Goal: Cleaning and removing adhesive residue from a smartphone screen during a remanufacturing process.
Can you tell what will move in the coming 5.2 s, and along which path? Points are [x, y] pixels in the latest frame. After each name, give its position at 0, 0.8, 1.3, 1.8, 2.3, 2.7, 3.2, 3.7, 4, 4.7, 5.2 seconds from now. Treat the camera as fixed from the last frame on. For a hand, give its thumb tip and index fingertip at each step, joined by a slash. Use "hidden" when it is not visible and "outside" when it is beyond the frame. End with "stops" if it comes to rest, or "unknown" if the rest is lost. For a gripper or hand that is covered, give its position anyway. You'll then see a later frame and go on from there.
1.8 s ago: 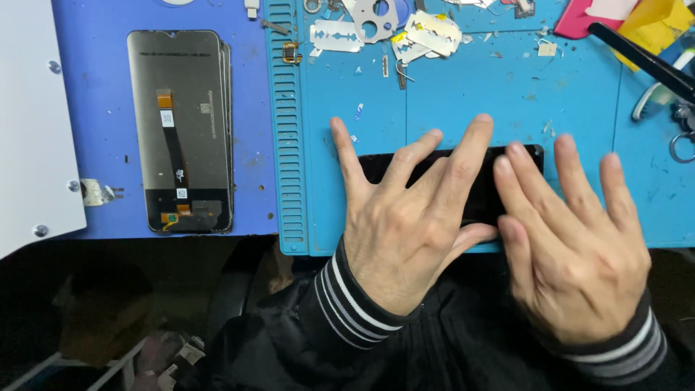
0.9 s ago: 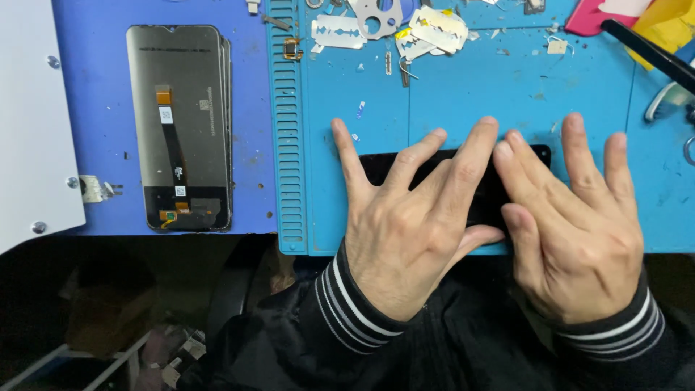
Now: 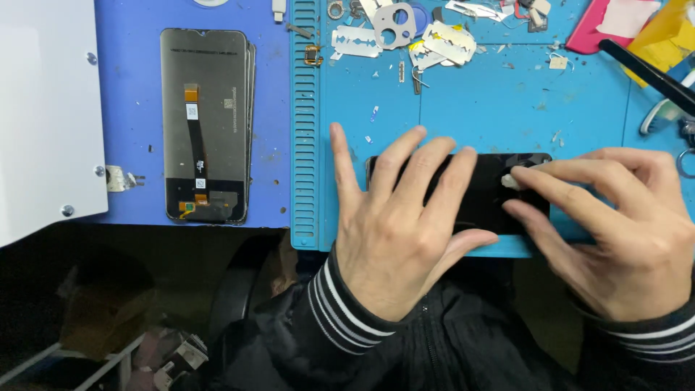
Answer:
black smartphone screen with punch-hole camera: [459, 194] [451, 191] [452, 189] [455, 190] [453, 191] [451, 191] [449, 185] [451, 183] [450, 184] [456, 193] [469, 189]
small whitish wad of adhesive: [510, 181] [493, 162] [489, 162] [506, 166] [522, 171] [477, 163] hidden hidden hidden [492, 151] [552, 111]
left hand: [494, 239]/[466, 153] [480, 234]/[443, 153] [481, 233]/[443, 148] [482, 237]/[444, 148] [481, 235]/[444, 151] [479, 232]/[441, 147] [480, 221]/[430, 174] [482, 220]/[432, 173] [480, 220]/[432, 173] [488, 251]/[461, 187] [508, 252]/[471, 176]
right hand: [511, 197]/[520, 170] [533, 195]/[502, 157] [519, 193]/[492, 164] [518, 205]/[495, 165] [532, 178]/[530, 162] [523, 169]/[482, 152] [490, 194]/[468, 143] [498, 191]/[475, 144] [491, 192]/[472, 141] [508, 144]/[502, 134] [558, 109]/[564, 95]

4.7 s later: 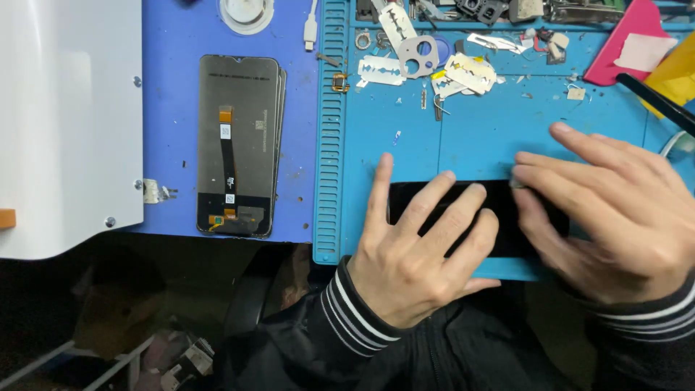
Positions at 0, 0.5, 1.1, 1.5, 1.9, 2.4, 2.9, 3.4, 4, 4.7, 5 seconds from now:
black smartphone screen with punch-hole camera: [479, 219] [494, 218] [503, 222] [503, 216] [511, 219] [555, 229] [553, 232] [546, 231] [547, 232] stops
small whitish wad of adhesive: [516, 182] [576, 151] [628, 136] [631, 206] [635, 205] [640, 203] [593, 207] [548, 210] [546, 204] [542, 206] [541, 209]
left hand: [506, 278]/[486, 216] [531, 282]/[496, 205] [536, 307]/[510, 188] [504, 240]/[499, 164] [510, 253]/[501, 173] [540, 276]/[555, 175] [525, 268]/[509, 188] [511, 267]/[516, 186] stops
right hand: [532, 177]/[527, 168] [584, 149]/[590, 137] [626, 136]/[656, 117] [625, 220]/[639, 196] [634, 206]/[648, 195] [634, 209]/[673, 176] [627, 272]/[580, 223] [567, 278]/[552, 207] [564, 257]/[554, 200] [572, 251]/[548, 205] [573, 258]/[544, 210]

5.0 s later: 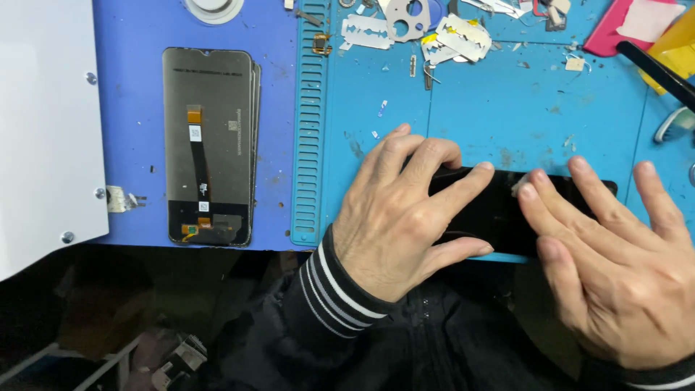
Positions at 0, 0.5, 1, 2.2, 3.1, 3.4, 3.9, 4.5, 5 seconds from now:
black smartphone screen with punch-hole camera: [519, 215] [515, 209] [511, 210] [513, 206] [520, 210] [524, 212] [511, 206] stops
small whitish wad of adhesive: [518, 187] hidden hidden [496, 158] [484, 175] [483, 174] [469, 177] [468, 173] [476, 168]
left hand: [489, 248]/[485, 165] [485, 249]/[477, 126] [488, 246]/[471, 137] [498, 249]/[463, 148] [486, 251]/[457, 142] [501, 258]/[463, 132] [465, 251]/[427, 130] [474, 249]/[430, 130] [471, 246]/[426, 135]
right hand: [551, 238]/[522, 188] [524, 227]/[503, 173] [500, 212]/[476, 161] [517, 227]/[489, 174] [524, 216]/[510, 202] [517, 182]/[488, 162] [491, 236]/[479, 171] [492, 220]/[476, 167] [487, 215]/[467, 161]

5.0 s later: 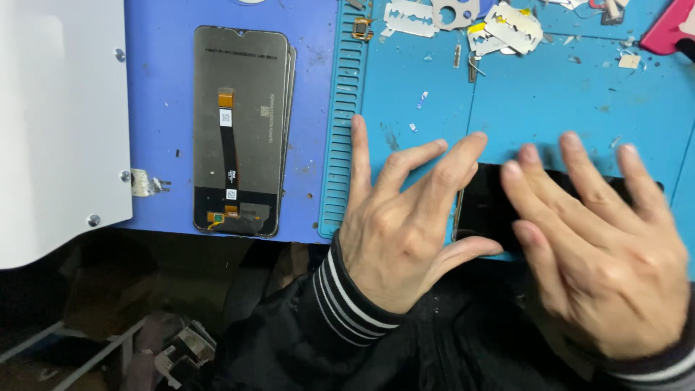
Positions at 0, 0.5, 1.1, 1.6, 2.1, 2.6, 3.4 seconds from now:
black smartphone screen with punch-hole camera: [558, 214] [561, 220] [575, 218] [575, 218] [572, 212] [572, 217] [579, 217]
small whitish wad of adhesive: [517, 174] [526, 169] [519, 196] [496, 206] [496, 193] [495, 181] [494, 184]
left hand: [506, 254]/[476, 138] [510, 259]/[482, 139] [513, 256]/[492, 139] [502, 255]/[495, 136] [502, 256]/[490, 129] [525, 252]/[483, 120] [511, 241]/[485, 115]
right hand: [527, 224]/[508, 168] [542, 208]/[529, 172] [531, 192]/[530, 187] [534, 226]/[507, 204] [522, 234]/[504, 175] [462, 250]/[505, 145] [467, 237]/[496, 133]

